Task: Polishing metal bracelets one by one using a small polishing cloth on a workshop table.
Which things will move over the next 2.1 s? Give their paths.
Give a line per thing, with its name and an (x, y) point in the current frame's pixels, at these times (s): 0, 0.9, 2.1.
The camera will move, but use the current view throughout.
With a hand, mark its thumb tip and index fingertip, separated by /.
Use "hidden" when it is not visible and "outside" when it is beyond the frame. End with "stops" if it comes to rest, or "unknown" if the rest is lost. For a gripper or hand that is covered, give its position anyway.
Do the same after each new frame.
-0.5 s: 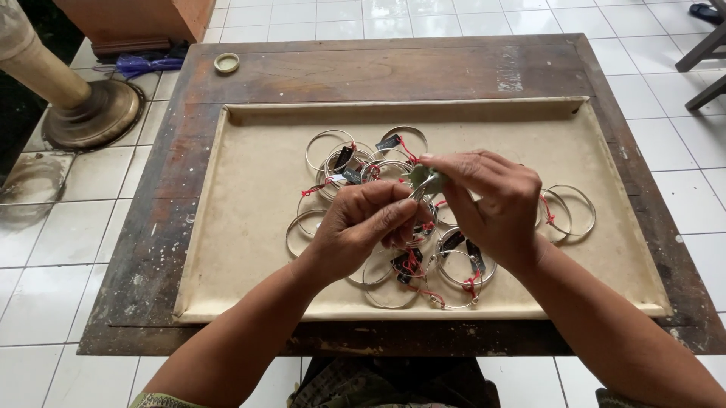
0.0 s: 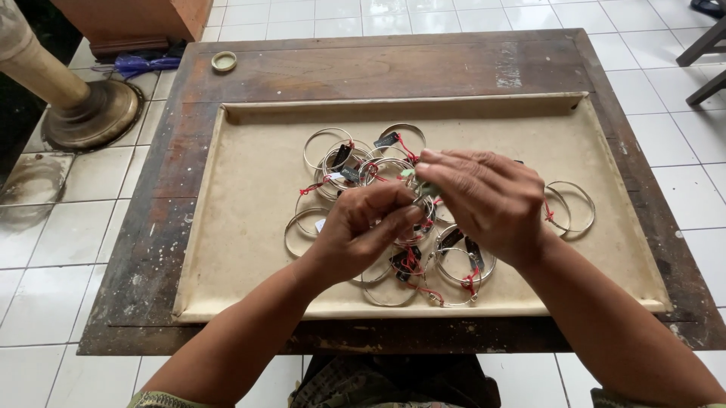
small green polishing cloth: (425, 188) hidden (392, 208)
bunch of silver bracelets: (416, 206) hidden (388, 172)
left hand: (420, 211)/(420, 224) (423, 217)/(427, 236) (393, 167)/(384, 110)
right hand: (431, 177)/(417, 170) (403, 208)/(387, 195) (399, 210)/(398, 197)

